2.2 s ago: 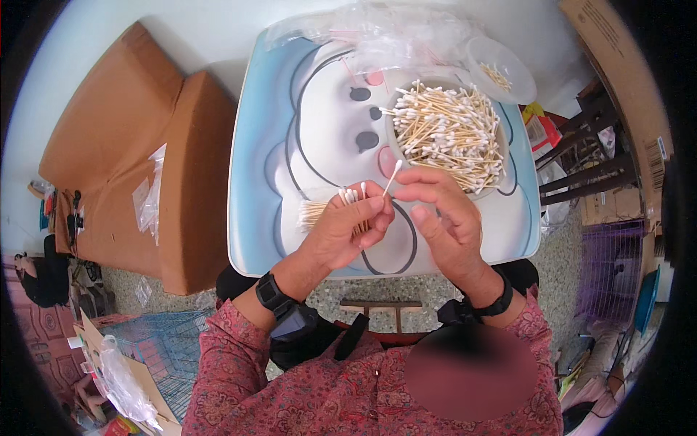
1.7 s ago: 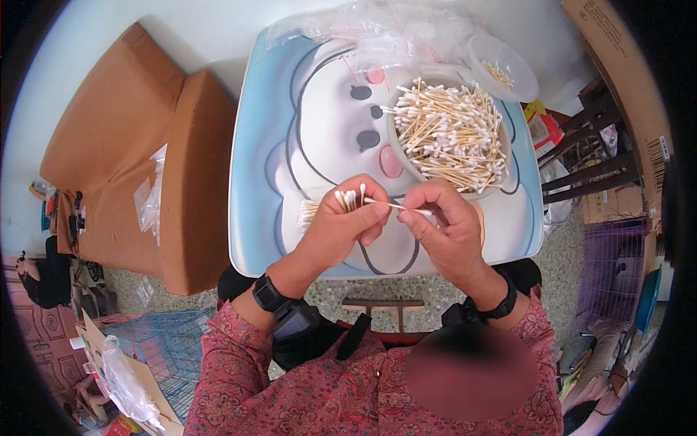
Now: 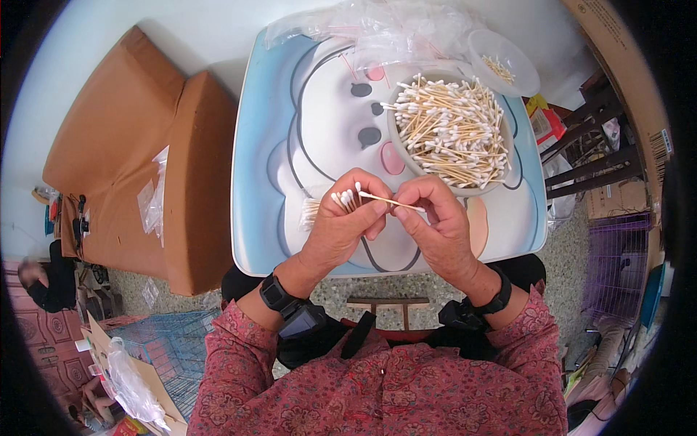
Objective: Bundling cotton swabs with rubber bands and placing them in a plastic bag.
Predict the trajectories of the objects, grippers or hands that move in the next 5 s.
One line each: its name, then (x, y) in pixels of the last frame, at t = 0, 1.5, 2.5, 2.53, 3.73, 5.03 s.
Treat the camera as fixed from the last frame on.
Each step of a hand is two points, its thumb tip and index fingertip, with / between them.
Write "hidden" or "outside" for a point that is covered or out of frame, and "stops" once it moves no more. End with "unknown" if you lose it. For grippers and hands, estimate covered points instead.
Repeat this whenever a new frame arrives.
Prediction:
small bunch of cotton swabs: (348, 203) (360, 205) (389, 307) (389, 317) (409, 314) (383, 278)
left hand: (382, 202)/(379, 195) (392, 207)/(389, 201) (402, 309)/(407, 318) (405, 319)/(409, 326) (407, 303)/(421, 309) (367, 252)/(358, 258)
right hand: (399, 209)/(404, 202) (409, 204)/(412, 189) (420, 312)/(403, 285) (422, 320)/(404, 285) (430, 309)/(436, 306) (405, 282)/(405, 276)

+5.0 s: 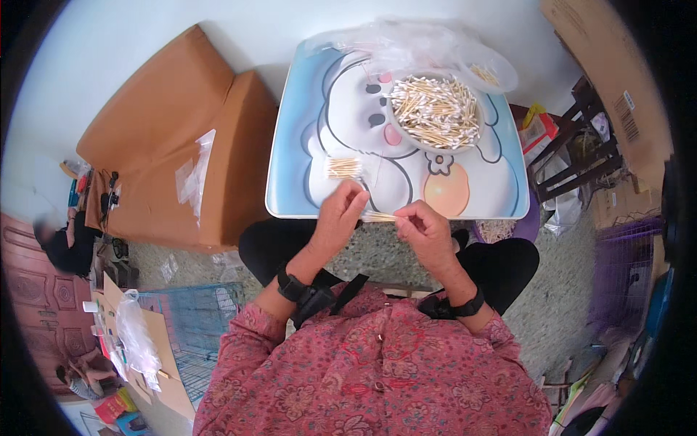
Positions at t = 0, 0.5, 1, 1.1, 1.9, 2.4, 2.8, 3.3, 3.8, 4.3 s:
small bunch of cotton swabs: (380, 217) (407, 219) (390, 207) (383, 199) (382, 202) hidden hidden hidden hidden hidden
small clear bag of cotton swabs: (344, 168) (339, 164) (355, 179) (360, 183) (365, 195) (367, 192) (367, 188) (366, 185) (365, 185) (373, 188)
left hand: (369, 194)/(362, 202) (374, 179)/(362, 171) (363, 202)/(362, 194) (365, 205)/(364, 193) (363, 203)/(360, 202) (361, 198)/(360, 198) (362, 192)/(362, 195) (356, 185)/(358, 189) (357, 186)/(360, 188) (368, 190)/(368, 192)
right hand: (397, 221)/(398, 218) (423, 225)/(424, 221) (409, 212)/(410, 209) (402, 206)/(403, 203) (397, 210)/(402, 205) (375, 206)/(378, 185) (376, 226)/(369, 192) (383, 228)/(368, 196) (380, 224)/(367, 194) (375, 215)/(383, 180)

